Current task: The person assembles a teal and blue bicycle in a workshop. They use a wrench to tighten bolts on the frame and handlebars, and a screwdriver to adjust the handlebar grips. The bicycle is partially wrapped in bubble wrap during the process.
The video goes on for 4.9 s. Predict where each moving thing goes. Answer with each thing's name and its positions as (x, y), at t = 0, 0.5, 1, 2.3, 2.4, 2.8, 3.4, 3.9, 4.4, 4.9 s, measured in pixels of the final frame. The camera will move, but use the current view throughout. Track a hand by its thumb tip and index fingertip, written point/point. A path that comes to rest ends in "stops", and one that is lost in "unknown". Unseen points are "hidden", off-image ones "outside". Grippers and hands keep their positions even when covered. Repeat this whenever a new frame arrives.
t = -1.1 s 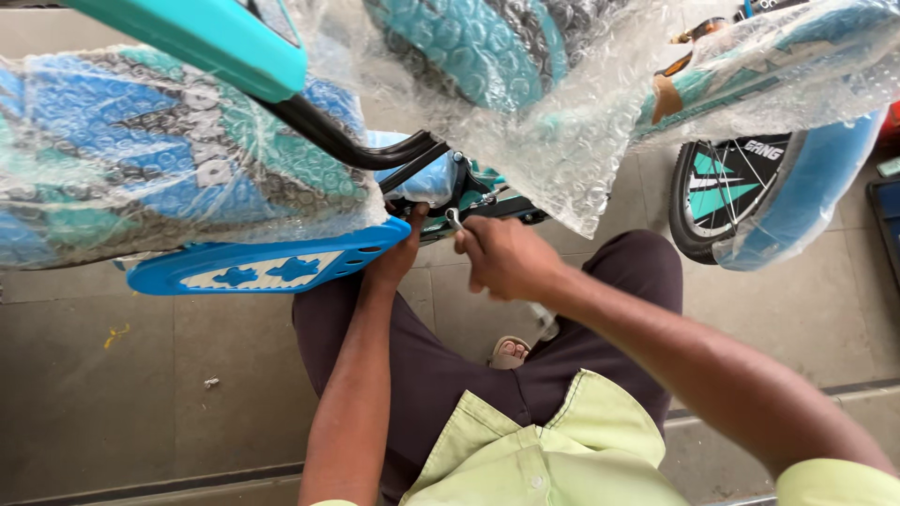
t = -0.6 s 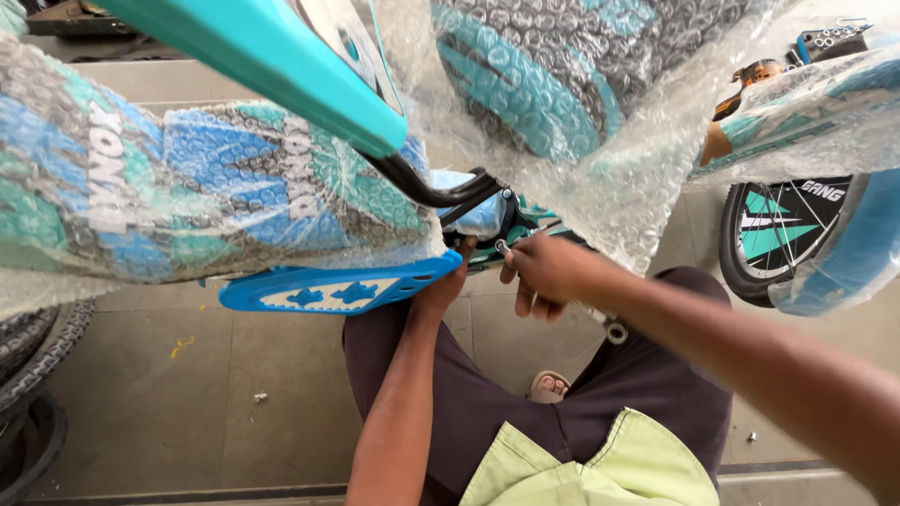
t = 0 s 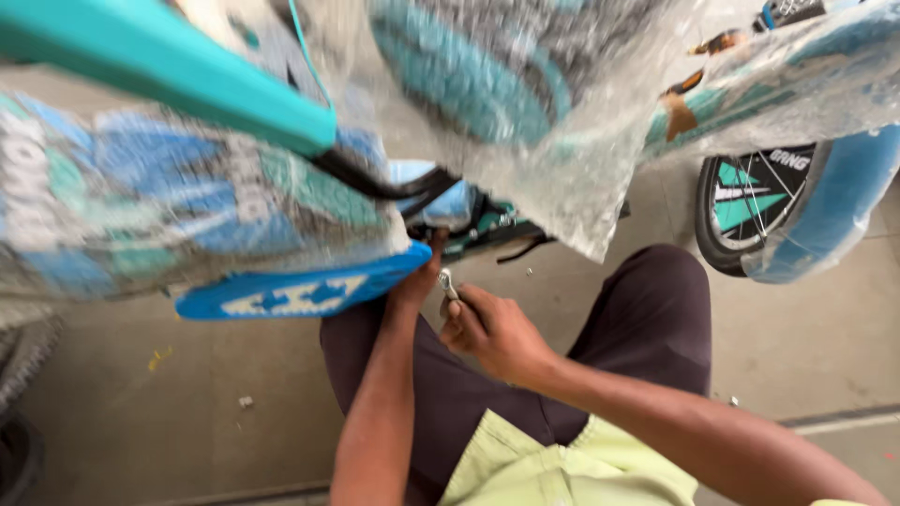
silver ring wrench: (480, 339) (539, 277) (539, 262) (504, 308) (486, 308) (487, 309) (477, 311) (479, 313) (477, 312) (467, 308)
left hand: (446, 239)/(426, 264) (453, 237)/(428, 246) (453, 234)/(434, 268) (455, 240)/(436, 233) (452, 243)/(439, 229) (453, 239)/(433, 269) (452, 242)/(429, 271) (450, 237)/(430, 245) (448, 237)/(431, 255) (449, 238)/(428, 265)
right hand: (463, 296)/(457, 309) (495, 245)/(495, 267) (493, 250)/(506, 273) (486, 252)/(469, 259) (477, 254)/(462, 259) (478, 256)/(463, 266) (471, 259)/(463, 287) stops

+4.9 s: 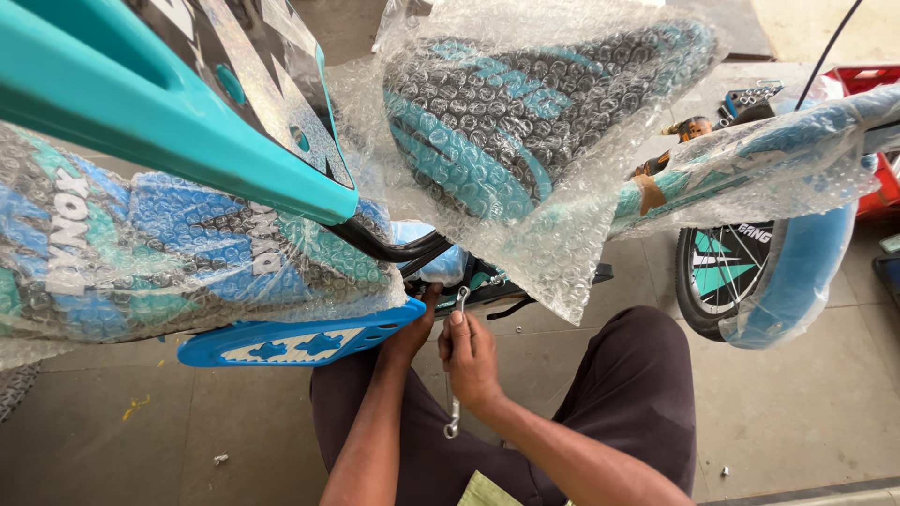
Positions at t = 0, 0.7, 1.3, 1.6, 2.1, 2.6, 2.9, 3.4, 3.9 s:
silver ring wrench: (457, 363) (453, 360) (453, 360) (451, 363) (450, 364) (463, 383) (502, 357) (512, 327) (510, 358)
left hand: (441, 291)/(421, 316) (442, 293)/(419, 289) (443, 301)/(433, 296) (444, 301)/(438, 292) (441, 289)/(424, 318) (443, 283)/(424, 311) (439, 278)/(422, 315) (437, 276)/(418, 314) (448, 306)/(421, 327)
right hand: (458, 313)/(448, 339) (458, 313)/(446, 339) (454, 312)/(443, 337) (456, 313)/(442, 338) (447, 309)/(437, 336) (439, 333)/(439, 365) (459, 320)/(470, 347) (467, 296)/(474, 330) (469, 319)/(476, 349)

